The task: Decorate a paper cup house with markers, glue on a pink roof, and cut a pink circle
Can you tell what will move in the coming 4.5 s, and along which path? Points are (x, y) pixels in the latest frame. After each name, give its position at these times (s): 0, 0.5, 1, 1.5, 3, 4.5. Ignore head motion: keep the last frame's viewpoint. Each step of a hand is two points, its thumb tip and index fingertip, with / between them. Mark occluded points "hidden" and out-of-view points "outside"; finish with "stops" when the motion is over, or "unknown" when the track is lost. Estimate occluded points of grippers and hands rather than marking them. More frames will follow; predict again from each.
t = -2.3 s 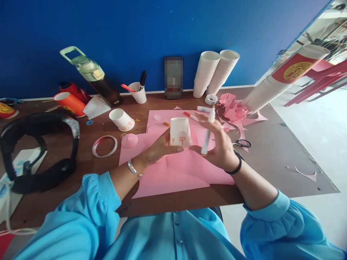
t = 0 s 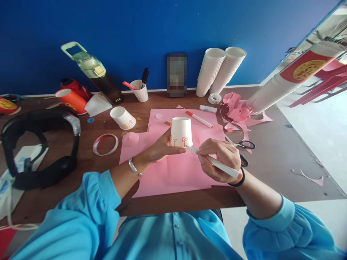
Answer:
white marker with orange-brown end: (216, 162) (213, 161) (218, 163) (207, 134) (226, 153) (219, 159)
right hand: (202, 153)/(198, 157) (199, 152)/(197, 156) (203, 154)/(199, 157) (187, 154)/(196, 125) (211, 147)/(200, 136) (203, 151)/(202, 155)

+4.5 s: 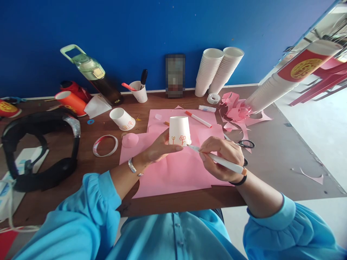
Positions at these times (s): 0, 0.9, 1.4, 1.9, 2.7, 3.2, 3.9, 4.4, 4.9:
white paper cup with drawn flowers: (179, 131) (180, 131) (181, 133) (181, 131) (186, 133) stops
white marker with orange-brown end: (218, 159) (214, 159) (213, 160) (224, 138) (205, 131) (206, 131) (205, 131) (204, 130) (202, 132)
right hand: (202, 151)/(201, 155) (199, 151)/(198, 155) (197, 153)/(196, 156) (208, 139)/(207, 126) (186, 149)/(195, 124) (186, 151)/(195, 124) (186, 150)/(195, 123) (185, 152)/(195, 120) (184, 152)/(192, 123)

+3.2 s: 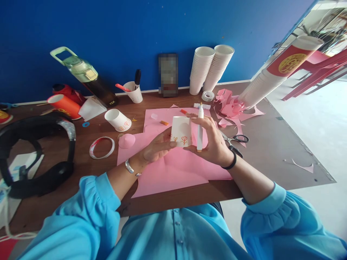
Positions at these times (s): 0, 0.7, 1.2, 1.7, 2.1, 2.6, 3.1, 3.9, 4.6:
white paper cup with drawn flowers: (181, 131) (181, 131) (179, 132) (179, 132) (174, 128) stops
white marker with orange-brown end: (200, 128) (199, 128) (198, 127) (197, 128) (206, 125) (219, 128) (217, 144) (212, 149) (214, 150)
left hand: (178, 144)/(187, 129) (179, 147)/(186, 128) (176, 146)/(187, 133) (180, 150)/(184, 130) (172, 143)/(181, 125) (175, 143)/(178, 122) (178, 146)/(179, 127) (179, 145)/(180, 123) (179, 144)/(180, 122)
right hand: (182, 148)/(189, 121) (182, 147)/(189, 120) (181, 149)/(189, 118) (180, 149)/(186, 120) (186, 140)/(197, 116) (210, 124)/(201, 116) (199, 139)/(198, 139) (195, 147)/(190, 144) (194, 145)/(192, 144)

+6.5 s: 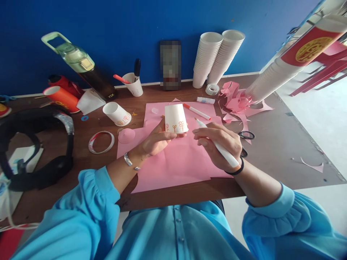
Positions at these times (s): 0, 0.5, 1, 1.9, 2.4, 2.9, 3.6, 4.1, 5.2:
white marker with orange-brown end: (219, 144) (220, 143) (212, 131) (207, 130) (204, 132) (203, 133) (215, 152) (212, 154) (205, 153)
left hand: (176, 135)/(182, 123) (176, 135)/(181, 121) (180, 136)/(179, 118) (181, 136)/(182, 119) (181, 139)/(183, 121) (182, 140)/(184, 122) (179, 136)/(183, 121) (180, 138)/(184, 124) (182, 139)/(184, 124)
right hand: (200, 139)/(192, 135) (202, 138)/(193, 131) (192, 136)/(192, 121) (191, 134)/(194, 128) (190, 134)/(193, 131) (189, 134)/(191, 131) (200, 143)/(194, 135) (195, 141)/(193, 144) (189, 142)/(187, 143)

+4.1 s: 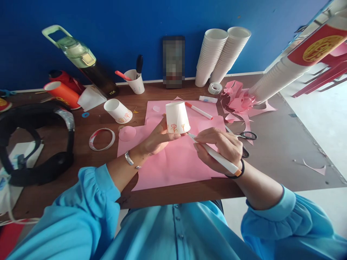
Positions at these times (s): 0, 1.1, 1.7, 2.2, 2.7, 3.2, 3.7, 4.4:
white marker with orange-brown end: (214, 154) (207, 153) (207, 153) (215, 149) (209, 154) (207, 154) stops
right hand: (197, 140)/(195, 143) (191, 141)/(189, 142) (191, 142)/(188, 141) (199, 137)/(196, 139) (192, 141)/(191, 144) stops

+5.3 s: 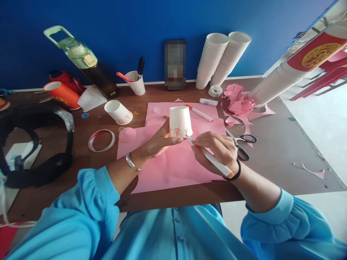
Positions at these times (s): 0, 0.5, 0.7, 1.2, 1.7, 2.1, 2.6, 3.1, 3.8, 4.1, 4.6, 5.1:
left hand: (184, 140)/(186, 119) (184, 140)/(189, 124) (183, 140)/(189, 125) (182, 140)/(188, 127) (182, 140)/(188, 125) (183, 140)/(189, 124) (183, 141)/(189, 125) (181, 141)/(188, 125) (183, 141)/(188, 129) (182, 140)/(188, 129) (183, 141)/(189, 123) (183, 144)/(188, 122)

